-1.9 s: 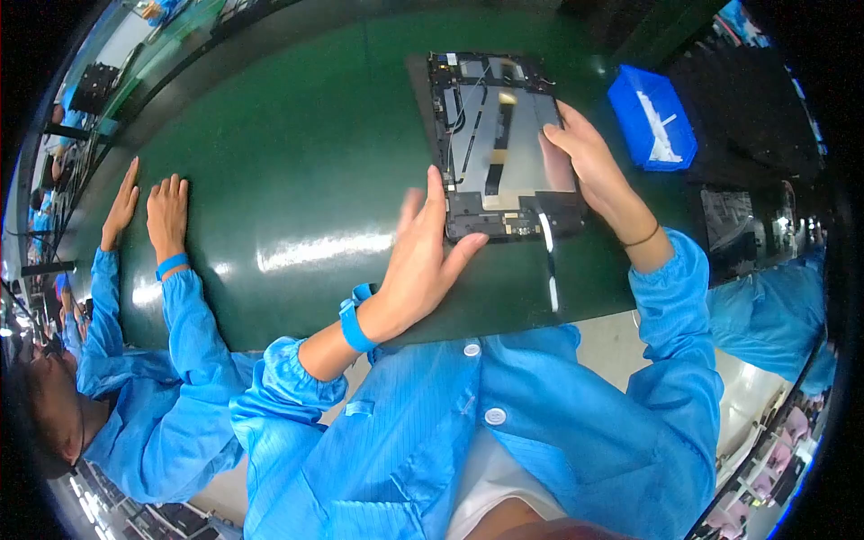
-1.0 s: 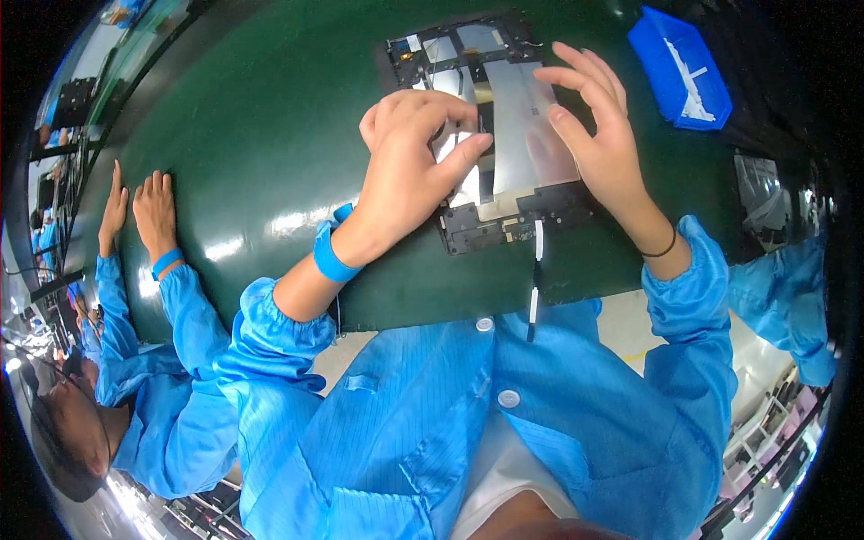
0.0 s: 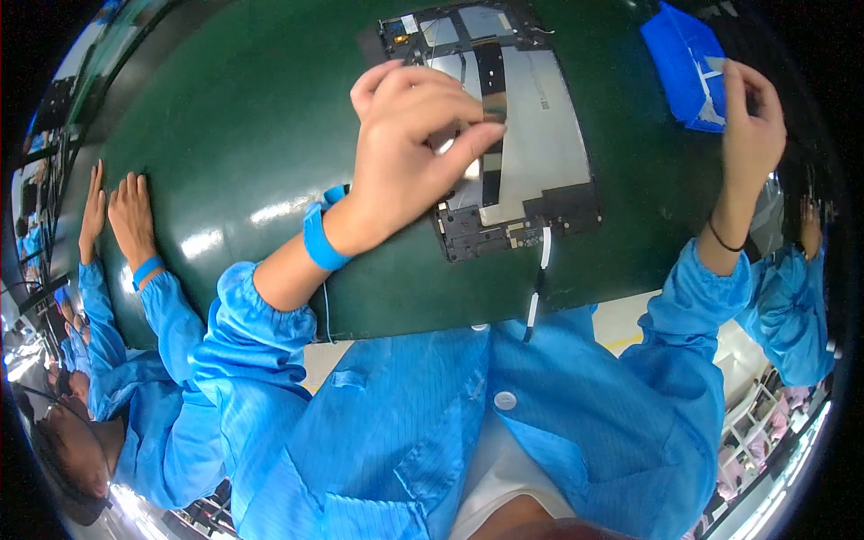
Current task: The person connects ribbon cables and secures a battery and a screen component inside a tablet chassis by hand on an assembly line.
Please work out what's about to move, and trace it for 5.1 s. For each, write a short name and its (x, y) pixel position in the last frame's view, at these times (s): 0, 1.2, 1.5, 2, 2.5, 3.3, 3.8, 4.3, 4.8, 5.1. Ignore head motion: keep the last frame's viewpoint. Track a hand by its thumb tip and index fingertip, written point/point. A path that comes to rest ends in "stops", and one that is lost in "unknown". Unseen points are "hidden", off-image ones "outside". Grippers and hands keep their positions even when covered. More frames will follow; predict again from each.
wide black ribbon cable: (493, 124) (482, 190) stops
narrow black ribbon cable: (540, 279) (540, 279) (551, 303) (544, 275) (542, 145) (521, 120) (521, 125) stops
thin white backing strip: (545, 247) (545, 247) (545, 247) (549, 213) (701, 75) hidden hidden hidden hidden hidden
left hand: (491, 133)/(483, 124) (466, 127)/(474, 89) (506, 250)/(542, 256) (506, 235)/(529, 229) (528, 160)/(531, 151) (516, 125)/(505, 120) (519, 123)/(508, 121) (509, 129)/(493, 127) stops
right hand: (730, 69)/(733, 57) (569, 222)/(527, 207) (541, 222)/(522, 209) (558, 208)/(532, 202) (716, 96)/(714, 81) (553, 218)/(546, 201) stops

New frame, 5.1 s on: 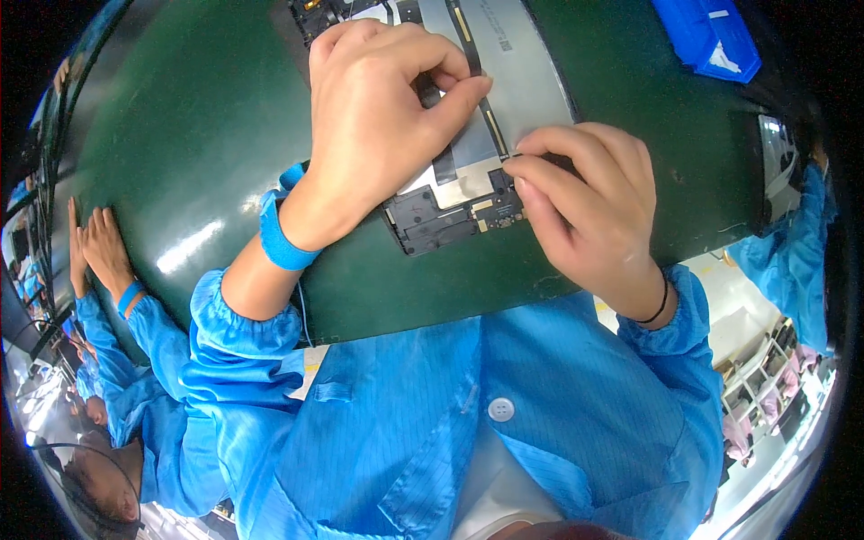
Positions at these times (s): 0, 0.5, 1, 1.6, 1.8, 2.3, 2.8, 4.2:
open tablet chassis: (447, 101) (447, 101) (447, 101) (447, 101) (447, 101) (447, 101) (420, 66) hidden
narrow black ribbon cable: (479, 81) (483, 80) (488, 82) (489, 81) (486, 80) (440, 58) stops
left hand: (470, 85)/(453, 84) (478, 81)/(459, 84) (487, 84)/(465, 85) (489, 81)/(467, 85) (483, 82)/(460, 83) (430, 68)/outside (395, 63)/(311, 25) (488, 142)/(519, 127)
right hand: (537, 181)/(525, 167) (534, 181)/(529, 167) (540, 184)/(527, 167) (537, 188)/(530, 172) (532, 193)/(517, 168) (507, 151)/(497, 79) (549, 92)/(550, 25) outside

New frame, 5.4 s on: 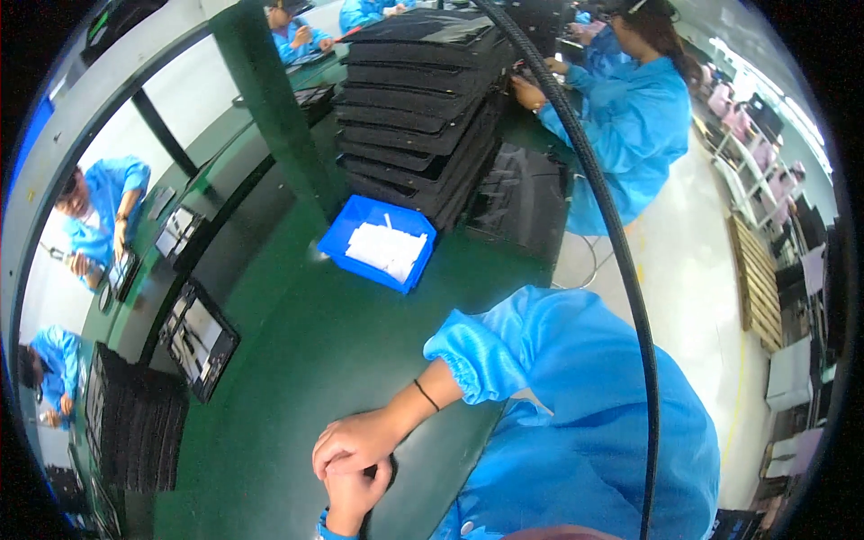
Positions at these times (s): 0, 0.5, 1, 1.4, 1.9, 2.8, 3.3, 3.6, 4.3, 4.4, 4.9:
left hand: (383, 454)/(371, 440) (396, 448)/(388, 437) (402, 407)/(395, 403) (411, 396)/(400, 389) (422, 383)/(410, 374) (439, 383)/(431, 368) (437, 386)/(430, 375) (437, 387)/(427, 378) (428, 400)/(417, 394) stops
right hand: (334, 476)/(326, 477) (345, 458)/(334, 462) (355, 420)/(346, 429) (358, 406)/(351, 415) (368, 392)/(361, 403) (385, 385)/(372, 395) (388, 393)/(372, 403) (389, 397)/(373, 407) (382, 410)/(369, 418) stops

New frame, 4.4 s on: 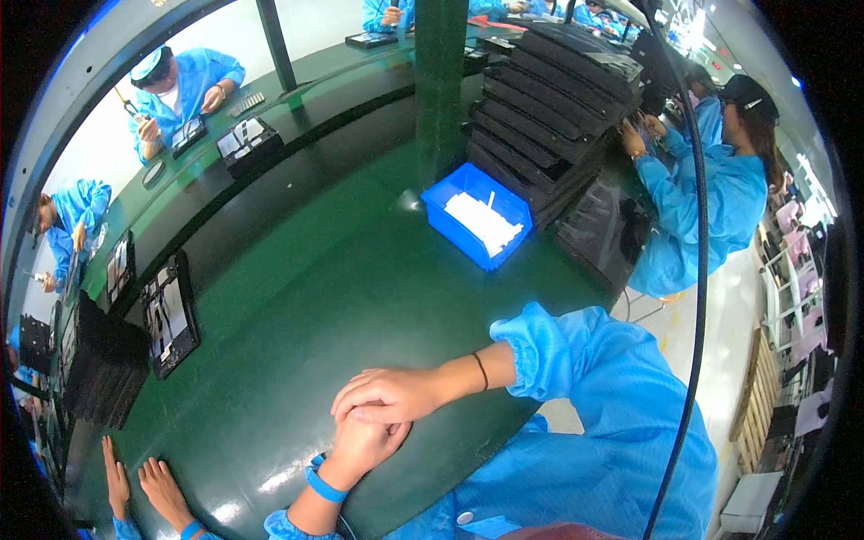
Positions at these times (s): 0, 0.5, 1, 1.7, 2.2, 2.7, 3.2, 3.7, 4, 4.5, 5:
left hand: (407, 420)/(398, 410) (410, 419)/(400, 410) (411, 415)/(403, 406) (423, 408)/(420, 387) stops

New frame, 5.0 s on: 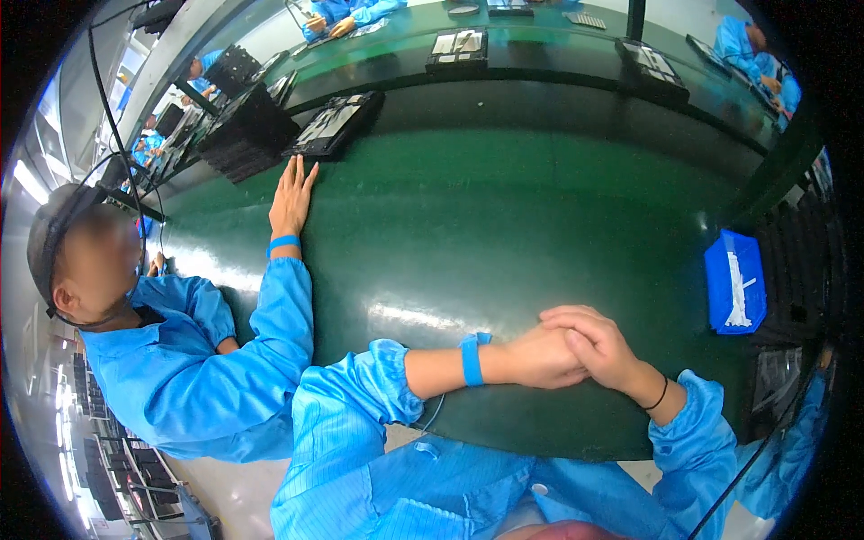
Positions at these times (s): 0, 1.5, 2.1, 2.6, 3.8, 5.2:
left hand: (582, 376)/(596, 359) (583, 378)/(597, 361) (586, 377)/(599, 360) (588, 376)/(596, 361) (571, 376)/(582, 364) (575, 378)/(574, 365)

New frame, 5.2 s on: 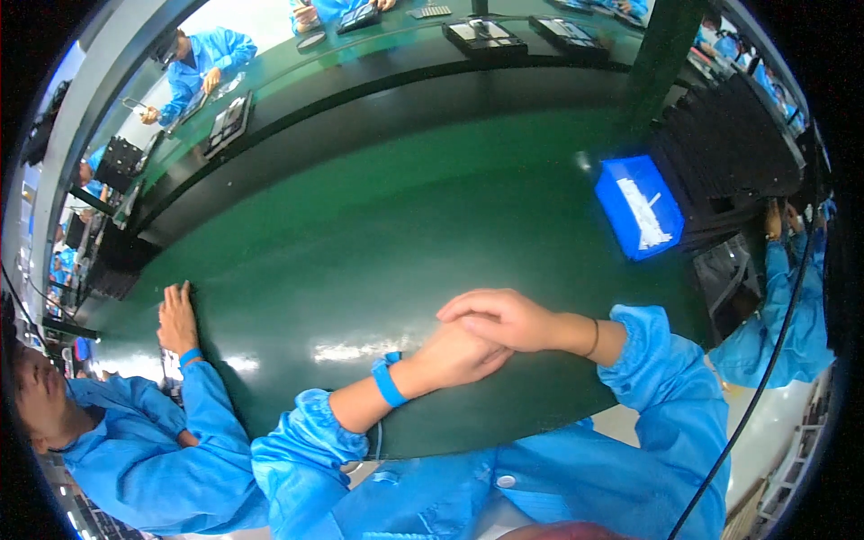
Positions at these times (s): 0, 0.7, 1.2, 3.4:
left hand: (507, 356)/(501, 344) (475, 363)/(463, 355) (171, 309)/(169, 292) unknown
right hand: (467, 323)/(447, 319) (743, 245)/(749, 60) unknown

